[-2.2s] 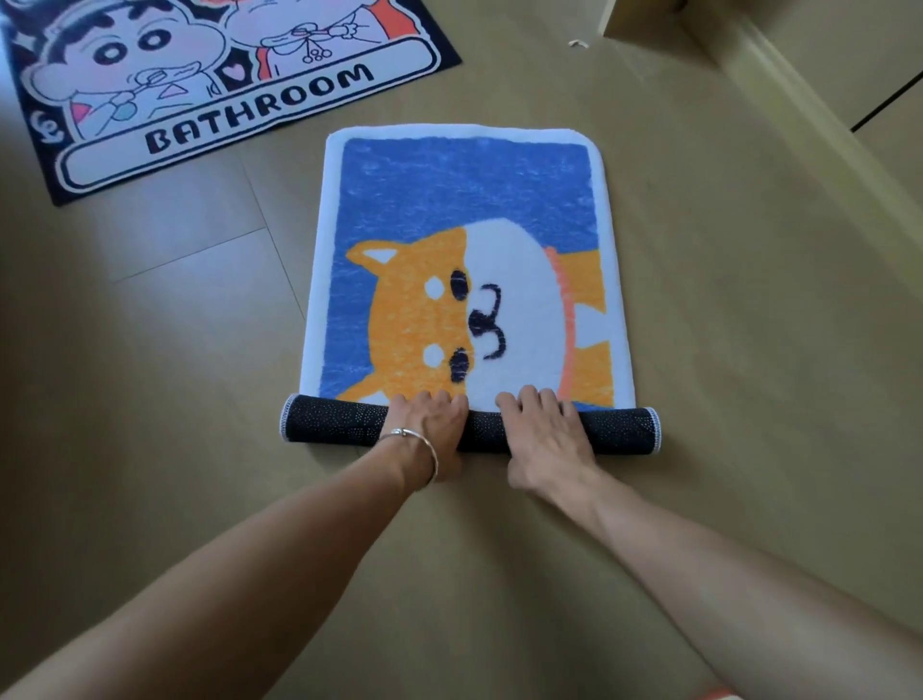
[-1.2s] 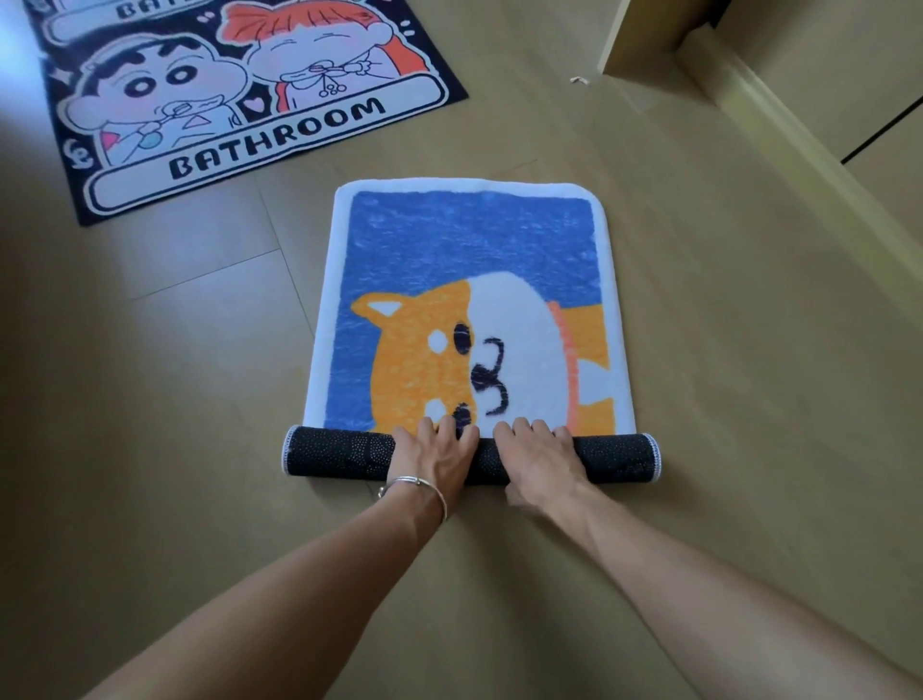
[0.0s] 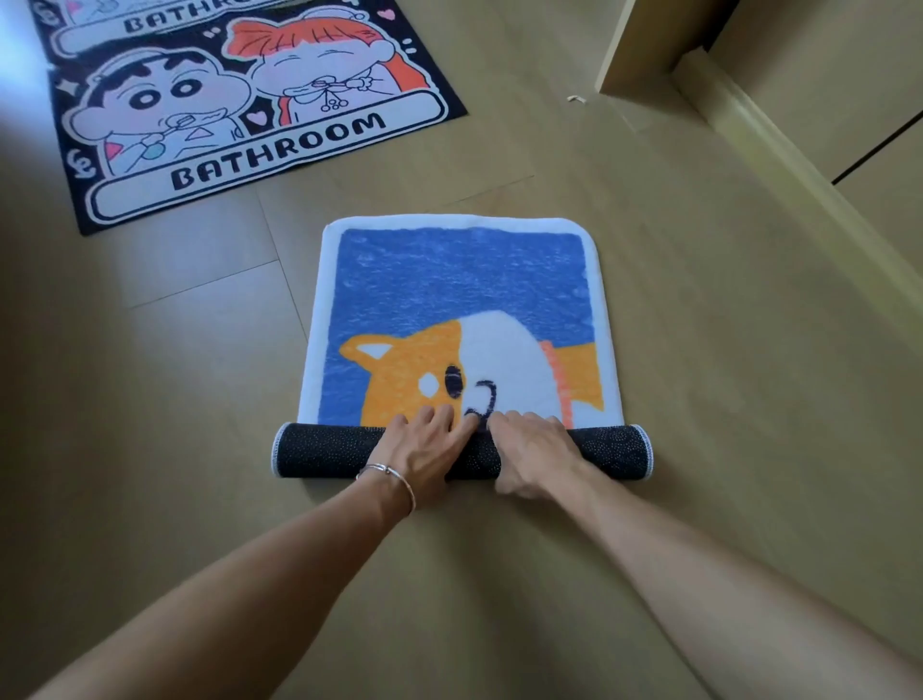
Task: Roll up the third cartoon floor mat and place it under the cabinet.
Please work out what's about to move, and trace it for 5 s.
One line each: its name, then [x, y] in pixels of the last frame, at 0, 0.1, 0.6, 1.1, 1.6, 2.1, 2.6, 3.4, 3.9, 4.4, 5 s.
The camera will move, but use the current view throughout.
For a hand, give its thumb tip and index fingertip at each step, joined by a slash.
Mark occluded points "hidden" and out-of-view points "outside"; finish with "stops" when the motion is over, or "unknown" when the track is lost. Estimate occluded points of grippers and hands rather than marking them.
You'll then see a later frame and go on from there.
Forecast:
blue shiba dog floor mat: [460, 354] [460, 358] [451, 376] [455, 380] [461, 384] [460, 394] [461, 405] [468, 443] [473, 448] [477, 474] [463, 426]
left hand: [441, 465]/[465, 413] [442, 467]/[454, 427] [460, 494]/[463, 446] [462, 476]/[459, 427] [460, 465]/[454, 422] [462, 461]/[455, 414] [467, 458]/[459, 406] [477, 482]/[456, 420] [485, 492]/[456, 399] [466, 531]/[455, 437] [462, 478]/[455, 386]
right hand: [507, 463]/[497, 432] [506, 472]/[492, 429] [501, 482]/[481, 432] [491, 471]/[488, 435] [487, 463]/[485, 422] [519, 475]/[493, 415] [515, 469]/[493, 417] [489, 478]/[480, 409] [484, 501]/[492, 426] [498, 531]/[500, 443] [476, 465]/[473, 392]

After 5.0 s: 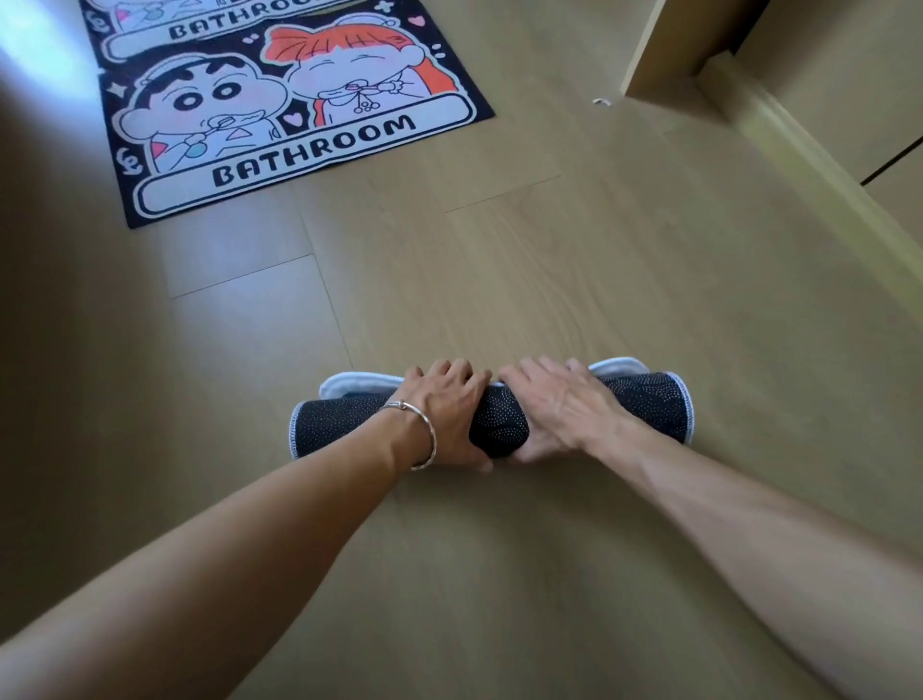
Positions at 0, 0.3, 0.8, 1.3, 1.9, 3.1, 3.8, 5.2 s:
blue shiba dog floor mat: [493, 414] [444, 382] [332, 497] [309, 556] [342, 515] [610, 507] [901, 502] outside
left hand: [493, 465]/[485, 376] [439, 418]/[423, 350] [348, 541]/[286, 502] [312, 605]/[243, 592] [327, 553]/[293, 499] [661, 578]/[665, 490] outside outside
right hand: [506, 452]/[503, 382] [452, 413]/[445, 346] [360, 527]/[298, 477] [328, 592]/[253, 550] [344, 563]/[329, 489] [676, 571]/[701, 490] outside outside

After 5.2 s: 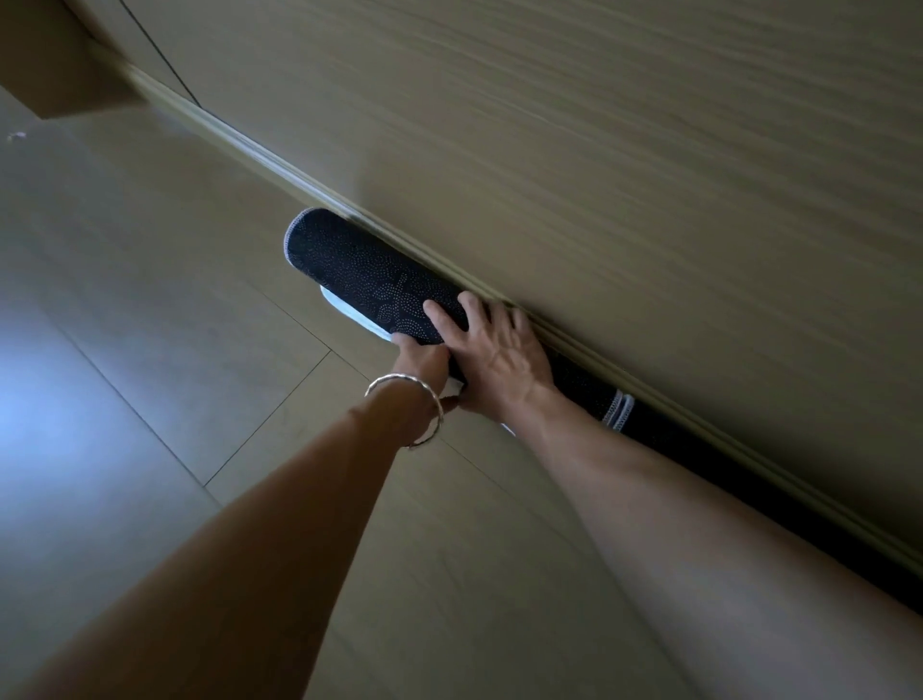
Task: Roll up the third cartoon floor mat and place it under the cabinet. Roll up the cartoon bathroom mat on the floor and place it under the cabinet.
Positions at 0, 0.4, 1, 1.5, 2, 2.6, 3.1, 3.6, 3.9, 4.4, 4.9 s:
blue shiba dog floor mat: [450, 320] [474, 338] [511, 310] [511, 310] hidden hidden hidden hidden hidden hidden hidden
left hand: [450, 353]/[416, 336] [357, 344]/[369, 333] [151, 410]/[144, 362] outside outside outside outside outside outside outside outside
right hand: [458, 383]/[430, 295] [365, 365]/[355, 286] [156, 430]/[150, 386] outside outside outside outside outside outside outside outside

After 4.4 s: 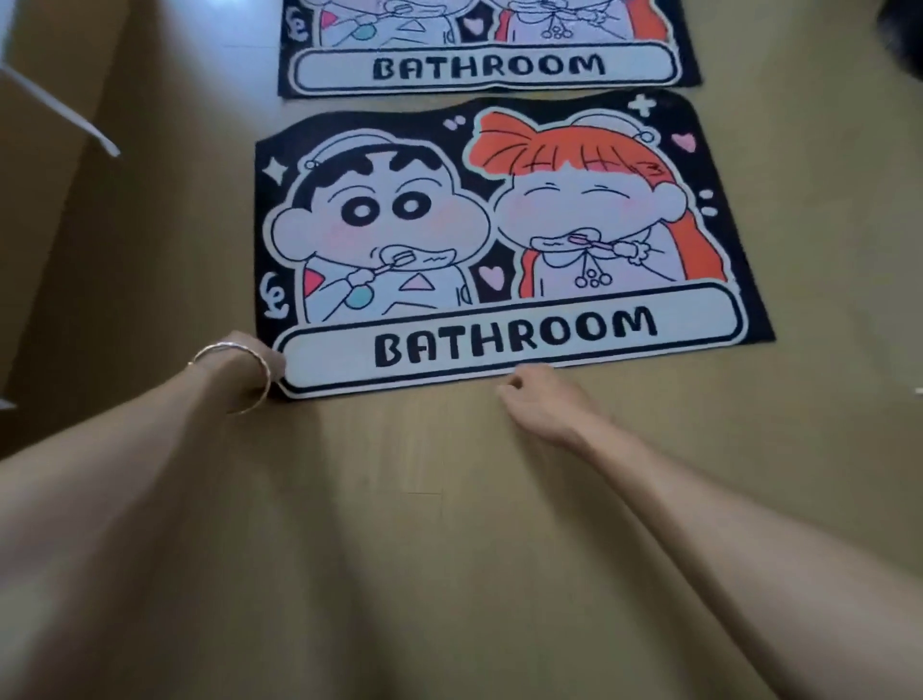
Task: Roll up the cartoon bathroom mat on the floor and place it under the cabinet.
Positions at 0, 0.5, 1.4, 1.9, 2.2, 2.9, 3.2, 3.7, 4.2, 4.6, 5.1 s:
black cartoon BATHROOM mat: [498, 245] [530, 294] [498, 293] [557, 303] [557, 298] [562, 297] [555, 292] [556, 289] [553, 282] [551, 280] [550, 272]
left hand: [275, 367]/[257, 368] [475, 554]/[466, 569] [407, 496]/[404, 460] [552, 505]/[551, 490] [536, 491]/[568, 472] [553, 473]/[551, 459] [539, 467]/[539, 459] [494, 504]/[512, 470] [498, 454]/[538, 418] [514, 458]/[524, 421] [515, 422]/[523, 403]
right hand: [504, 385]/[502, 407] [559, 375]/[583, 351] [511, 517]/[502, 491] [650, 516]/[643, 504] [665, 496]/[628, 477] [632, 480]/[616, 467] [645, 473]/[642, 469] [629, 473]/[641, 466] [639, 475]/[638, 448] [631, 447]/[626, 426] [641, 436]/[627, 414]

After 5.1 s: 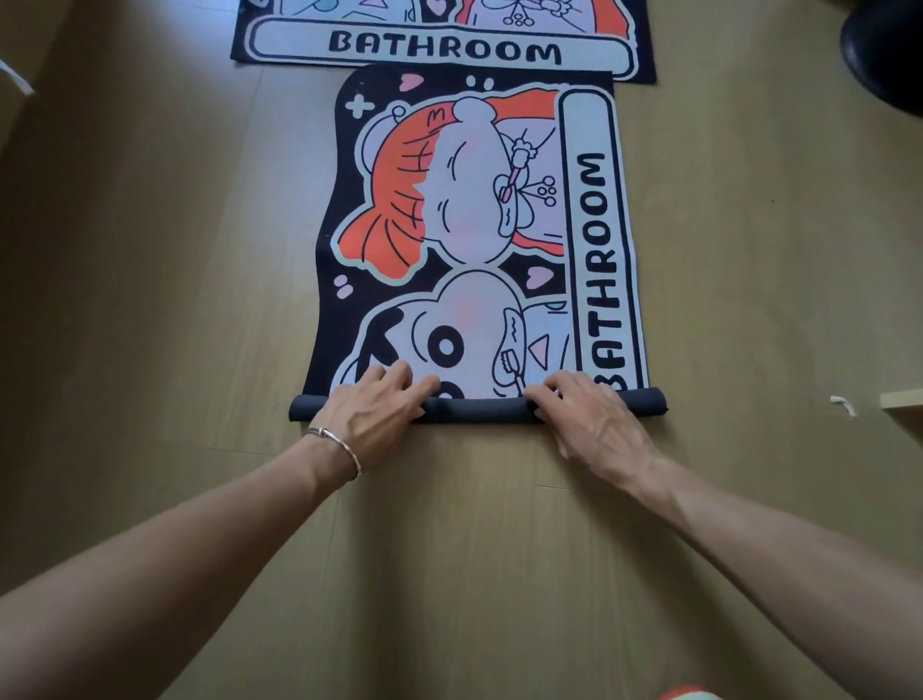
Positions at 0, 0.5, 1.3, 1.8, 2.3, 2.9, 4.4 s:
black cartoon BATHROOM mat: [477, 253] [477, 243] [476, 219] [478, 205] [434, 249] [396, 320] [392, 306]
left hand: [421, 397]/[429, 378] [405, 392]/[413, 378] [464, 369]/[454, 313] [461, 336]/[465, 282] [437, 370]/[448, 327] [391, 464]/[408, 412] [385, 414]/[388, 368]
right hand: [552, 422]/[535, 397] [540, 392]/[538, 375] [474, 377]/[488, 325] [503, 336]/[493, 293] [490, 365]/[462, 332] [458, 487]/[431, 427] [454, 393]/[494, 365]

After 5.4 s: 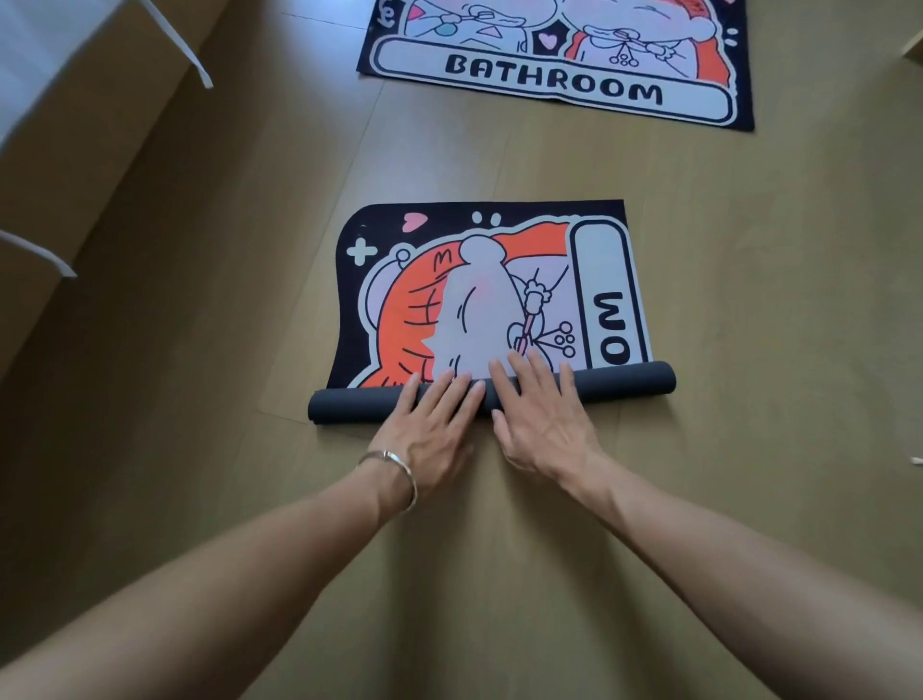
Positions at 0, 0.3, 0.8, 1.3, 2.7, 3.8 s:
black cartoon BATHROOM mat: [490, 315] [488, 301] [489, 334] [497, 372] [475, 299] [484, 344]
left hand: [467, 442]/[460, 399] [466, 373]/[470, 318] [452, 406]/[457, 384] [458, 438]/[463, 395] [438, 324]/[441, 285] [445, 369]/[436, 348]
right hand: [496, 423]/[499, 364] [505, 393]/[486, 340] [508, 394]/[492, 382] [530, 543]/[499, 449] [477, 344]/[474, 276] [499, 349]/[513, 308]

